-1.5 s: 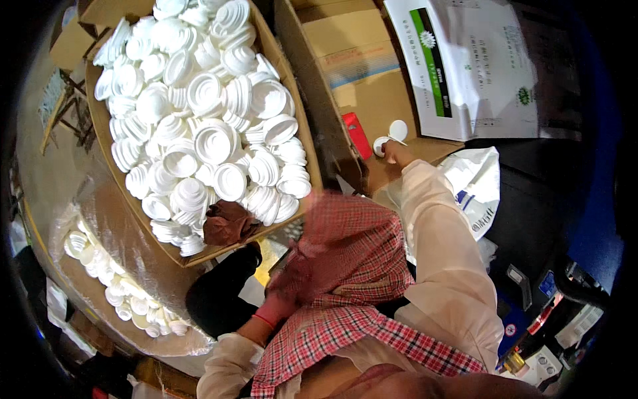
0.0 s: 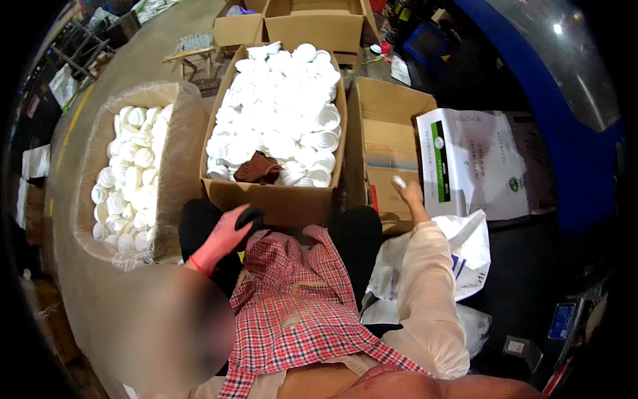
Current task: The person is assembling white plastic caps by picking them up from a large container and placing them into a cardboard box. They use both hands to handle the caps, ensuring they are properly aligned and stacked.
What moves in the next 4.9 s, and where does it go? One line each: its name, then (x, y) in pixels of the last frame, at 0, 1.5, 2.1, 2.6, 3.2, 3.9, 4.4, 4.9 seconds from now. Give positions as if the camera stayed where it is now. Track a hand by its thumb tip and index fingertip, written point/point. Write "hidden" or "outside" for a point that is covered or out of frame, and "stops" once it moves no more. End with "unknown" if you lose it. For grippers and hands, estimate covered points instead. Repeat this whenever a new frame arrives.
smooth white plastic cap base: (399, 183) (279, 149) (265, 135) (274, 122) (229, 117) (257, 123) (252, 125) (252, 124)
thin white plastic sprue: hidden (301, 114) (444, 178) hidden hidden hidden hidden hidden
ribbed white plastic cap top: hidden hidden hidden hidden (296, 171) (272, 123) (265, 127) (263, 126)
left hand: (252, 224)/(248, 205) (269, 159)/(271, 140) (257, 143)/(254, 128) (253, 122)/(273, 120) (199, 104)/(236, 93) (265, 140)/(264, 111) (266, 136)/(264, 109) (265, 140)/(260, 104)
right hand: (399, 188)/(405, 187) (296, 116)/(287, 116) (438, 185)/(438, 177) (280, 140)/(285, 126) (293, 179)/(298, 164) (271, 143)/(280, 106) (269, 149)/(268, 113) (270, 150)/(260, 118)

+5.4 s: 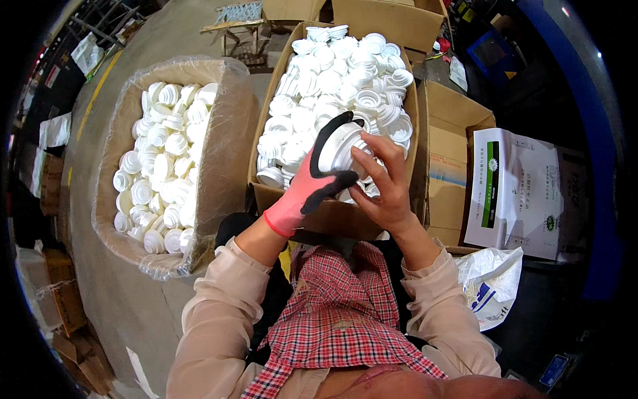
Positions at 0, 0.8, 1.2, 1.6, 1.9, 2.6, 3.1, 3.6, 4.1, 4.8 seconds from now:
brown cloth rag: (325, 184) (325, 184) (325, 184) (325, 184) (325, 184) (325, 184) (321, 148) (344, 152) (376, 193) (352, 198)
smooth white plastic cap base: (334, 147) (351, 145) (341, 149) (341, 157) (330, 160) (276, 139) (295, 134) (234, 128) (181, 126) hidden
ribbed white plastic cap top: (349, 152) (354, 149) (342, 150) (341, 158) (330, 161) (279, 139) (298, 135) (235, 128) (181, 125) hidden
left hand: (355, 176)/(349, 123) (346, 154)/(347, 135) (332, 140)/(346, 133) (326, 143)/(342, 144) (317, 148)/(332, 145) (265, 131)/(277, 122) (285, 133)/(296, 125) (355, 188)/(346, 154) (186, 146)/(204, 126) (269, 126)/(290, 121)
right hand: (350, 185)/(355, 150) (367, 156)/(369, 124) (337, 187)/(362, 126) (336, 192)/(357, 133) (326, 196)/(340, 134) (326, 177)/(332, 139) (329, 161)/(338, 153) (345, 182)/(343, 173) (362, 178)/(365, 176) (328, 164)/(326, 145)

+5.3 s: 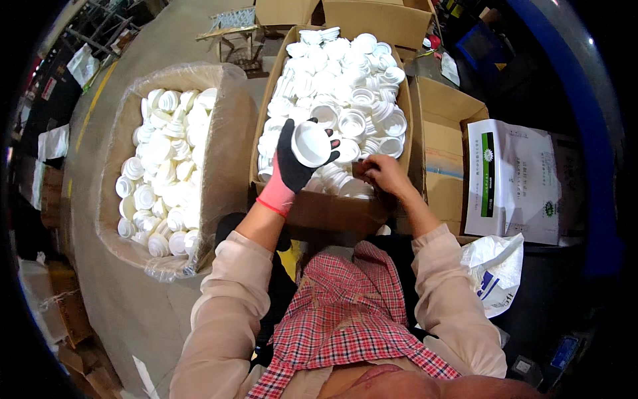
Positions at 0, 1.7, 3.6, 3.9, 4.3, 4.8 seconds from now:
brown cloth rag: (369, 177) (333, 169) stops
smooth white plastic cap base: (311, 144) (300, 136) (347, 149) (363, 153) (335, 136) (325, 157)
ribbed white plastic cap top: hidden (395, 128) (355, 152) (366, 155) (336, 137) (325, 158)
left hand: (288, 122)/(318, 121) (301, 139)/(310, 110) (355, 166)/(353, 138) (351, 164)/(343, 143) (309, 126)/(335, 124) (319, 147)/(327, 134)
right hand: (370, 174)/(366, 164) (384, 130)/(390, 128) (356, 166)/(359, 129) (394, 126)/(372, 134) (345, 160)/(354, 117) (334, 193)/(338, 130)

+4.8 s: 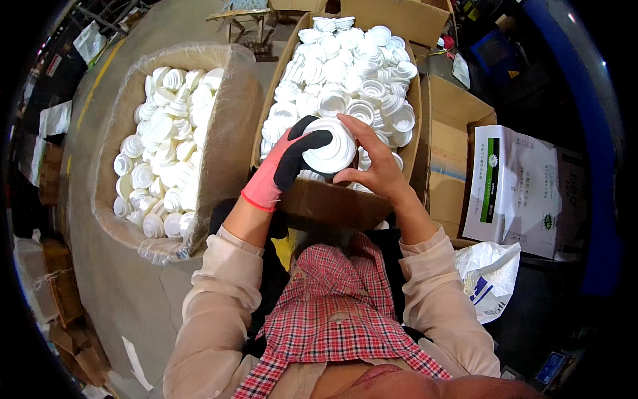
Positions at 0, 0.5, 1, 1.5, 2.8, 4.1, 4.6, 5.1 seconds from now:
left hand: (322, 135)/(332, 122) (321, 143)/(325, 130) (267, 112)/(288, 107) (298, 115)/(297, 107) (175, 139)/(164, 122) (346, 181)/(343, 159) (349, 178)/(353, 163) (351, 184)/(362, 163)
right hand: (335, 183)/(344, 119) (335, 171)/(342, 125) (351, 153)/(348, 141) (343, 173)/(344, 164) (351, 182)/(351, 170) (361, 185)/(358, 171) (458, 191)/(463, 188) (427, 225)/(429, 224)

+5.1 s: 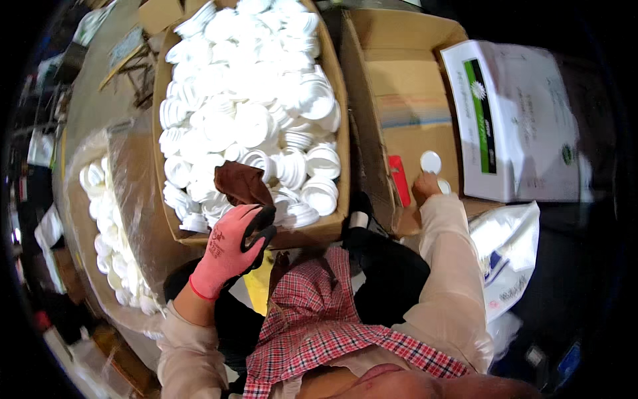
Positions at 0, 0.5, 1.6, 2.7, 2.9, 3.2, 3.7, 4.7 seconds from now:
brown cloth rag: (242, 186) (242, 186) (242, 186) (242, 186) (242, 186) (242, 186) (223, 202) (232, 251)
smooth white plastic cap base: (431, 162) (419, 188) (244, 222) (240, 204) (250, 226) (155, 204) (177, 197) (200, 199)
thin white plastic sprue: hidden hidden (170, 249) (514, 229) hidden hidden hidden hidden
left hand: (260, 239)/(262, 208) (275, 254)/(274, 226) (246, 236)/(220, 193) (217, 217)/(208, 183) (211, 236)/(219, 203) (135, 206)/(146, 178) (144, 193)/(171, 172) (157, 187)/(201, 174)
right hand: (418, 185)/(420, 184) (425, 161)/(426, 166) (214, 184)/(206, 181) (494, 230)/(508, 218) (298, 240)/(301, 200) (210, 213)/(201, 186) (236, 197)/(220, 180) (233, 239)/(204, 239)

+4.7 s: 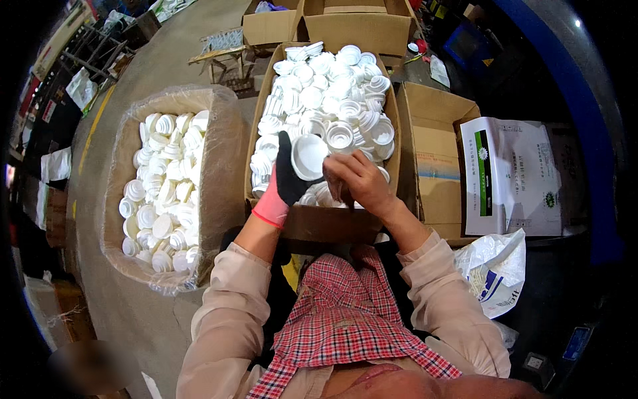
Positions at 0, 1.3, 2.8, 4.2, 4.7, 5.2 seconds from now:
brown cloth rag: (340, 184) (333, 181) (304, 191) (276, 177) stops
smooth white plastic cap base: hidden (284, 156) (270, 144) (317, 154) (315, 155) (344, 158)
ribbed white plastic cap top: hidden hidden (308, 156) (330, 156) (327, 157) (347, 160)
left hand: (282, 136)/(320, 140) (284, 150)/(278, 142) (248, 139)/(267, 126) (332, 167)/(322, 135) (327, 166)/(320, 136) (344, 173)/(336, 147)
right hand: (338, 180)/(327, 168) (330, 171)/(324, 157) (316, 176)/(315, 154) (333, 180)/(335, 141) (333, 181)/(328, 146) (367, 135)/(356, 143)

